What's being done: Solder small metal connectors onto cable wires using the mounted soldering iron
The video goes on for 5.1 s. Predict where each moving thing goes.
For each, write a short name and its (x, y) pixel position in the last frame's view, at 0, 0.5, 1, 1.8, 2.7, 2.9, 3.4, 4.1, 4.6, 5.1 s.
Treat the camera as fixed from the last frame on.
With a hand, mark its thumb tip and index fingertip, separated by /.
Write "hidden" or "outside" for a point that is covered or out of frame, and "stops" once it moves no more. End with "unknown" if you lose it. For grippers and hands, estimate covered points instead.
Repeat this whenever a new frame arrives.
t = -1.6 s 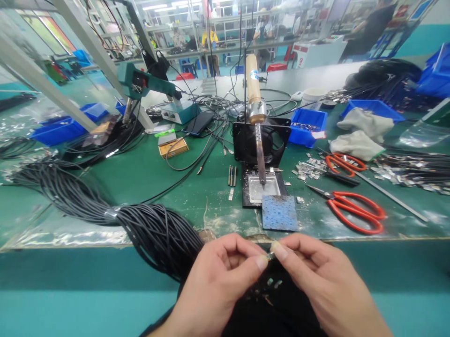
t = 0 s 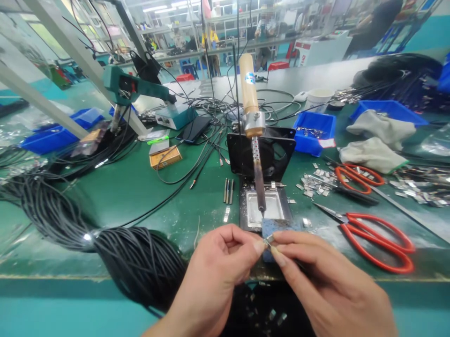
black cable with small metal connector: (268, 242) (267, 237) (267, 228) (266, 220) stops
thin solder wire: (270, 244) (268, 242) (267, 233) hidden hidden hidden hidden hidden hidden hidden
left hand: (266, 239)/(258, 253) (267, 236)/(257, 249) (268, 225)/(258, 240) (265, 219)/(255, 233) (266, 216)/(256, 230) (265, 216)/(256, 230) (266, 216)/(258, 230) (265, 216)/(255, 229) (265, 216)/(255, 229) (265, 218)/(253, 232)
right hand: (281, 257)/(277, 255) (280, 253)/(276, 252) (279, 244)/(274, 243) (277, 233)/(273, 234) stops

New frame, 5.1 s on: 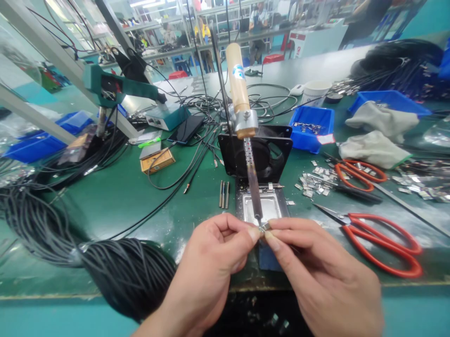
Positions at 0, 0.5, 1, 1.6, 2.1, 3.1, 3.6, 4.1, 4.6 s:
black cable with small metal connector: (264, 227) (265, 228) (264, 226) (264, 227) (271, 252) (261, 230) stops
left hand: (262, 228)/(250, 244) (263, 226)/(251, 242) (264, 225)/(252, 242) (263, 226)/(253, 243) (270, 252)/(260, 266) (263, 229)/(260, 240) (262, 227)/(258, 238) (260, 228)/(257, 241) (264, 231)/(259, 241)
right hand: (275, 241)/(271, 242) (272, 239)/(270, 240) (271, 238)/(270, 238) (273, 240)/(269, 240) (282, 256)/(282, 258) (271, 233)/(271, 236) stops

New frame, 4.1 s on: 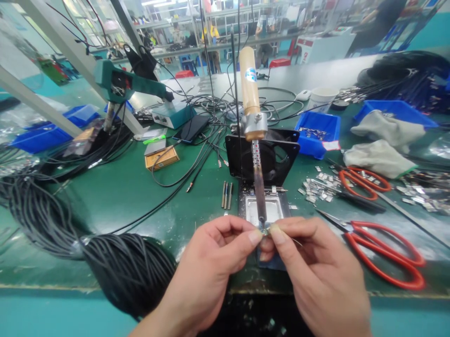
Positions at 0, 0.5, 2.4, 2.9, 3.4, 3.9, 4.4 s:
thin solder wire: (297, 242) (298, 244) hidden hidden hidden (272, 240) (271, 237)
right hand: (274, 232)/(275, 237) (274, 232)/(276, 240) (296, 272)/(295, 280) unknown

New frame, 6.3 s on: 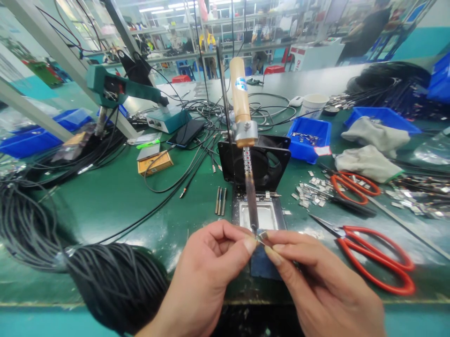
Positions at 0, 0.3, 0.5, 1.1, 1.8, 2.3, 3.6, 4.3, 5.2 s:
black cable with small metal connector: (262, 237) (262, 238) (261, 240) (276, 304) outside hidden hidden hidden hidden
left hand: (259, 236)/(252, 249) (258, 236)/(251, 250) (258, 238)/(251, 252) (280, 305)/(267, 318) outside outside outside outside outside
right hand: (276, 255)/(274, 257) (277, 256)/(275, 257) (278, 258)/(275, 260) (289, 300)/(292, 310) outside (340, 272)/(338, 265) (383, 326)/(351, 306) outside outside

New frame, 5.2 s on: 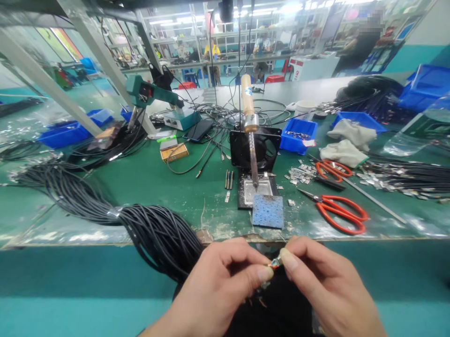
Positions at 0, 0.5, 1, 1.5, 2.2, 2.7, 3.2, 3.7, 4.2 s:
black cable with small metal connector: (275, 264) (275, 265) (274, 262) (273, 262) (270, 260) (269, 253) (270, 241) (263, 230) (261, 227)
thin solder wire: hidden hidden hidden hidden hidden hidden hidden (265, 249) (263, 239)
left hand: (275, 268)/(279, 280) (277, 271)/(282, 282) (275, 272)/(281, 287) (276, 272)/(278, 289) (277, 272)/(273, 293) (268, 256)/(274, 267) (264, 245)/(269, 253) (259, 232)/(262, 240) (257, 233)/(260, 246)
right hand: (282, 252)/(284, 276) (282, 254)/(280, 271) (278, 250)/(275, 266) (278, 251)/(276, 269) (276, 251)/(276, 268) (276, 247)/(275, 262) (283, 238)/(275, 242) (277, 255)/(272, 264) (270, 247)/(267, 246)

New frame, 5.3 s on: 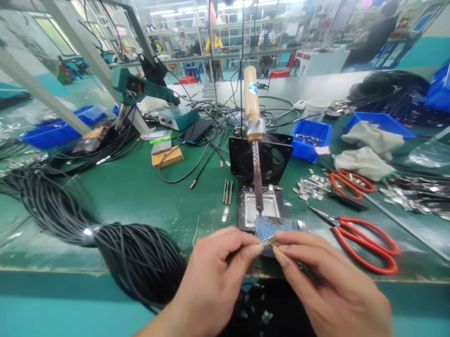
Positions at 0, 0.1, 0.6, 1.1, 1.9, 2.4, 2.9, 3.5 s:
black cable with small metal connector: (269, 241) (267, 237) (264, 228) (263, 224) (263, 220) (263, 219) (262, 220) (266, 230)
thin solder wire: (271, 244) (270, 241) (266, 232) hidden hidden hidden hidden (279, 226)
left hand: (260, 245)/(269, 252) (259, 240)/(270, 249) (256, 232)/(266, 242) (257, 230)/(265, 236) (255, 225)/(265, 231) (256, 225)/(263, 232) (256, 224)/(263, 229) (258, 234)/(264, 242)
right hand: (284, 257)/(280, 256) (283, 255)/(279, 254) (276, 244)/(274, 244) (275, 238)/(272, 238) (273, 235)/(270, 232) (272, 233)/(270, 232) (273, 237)/(271, 234) (287, 225)/(279, 222)

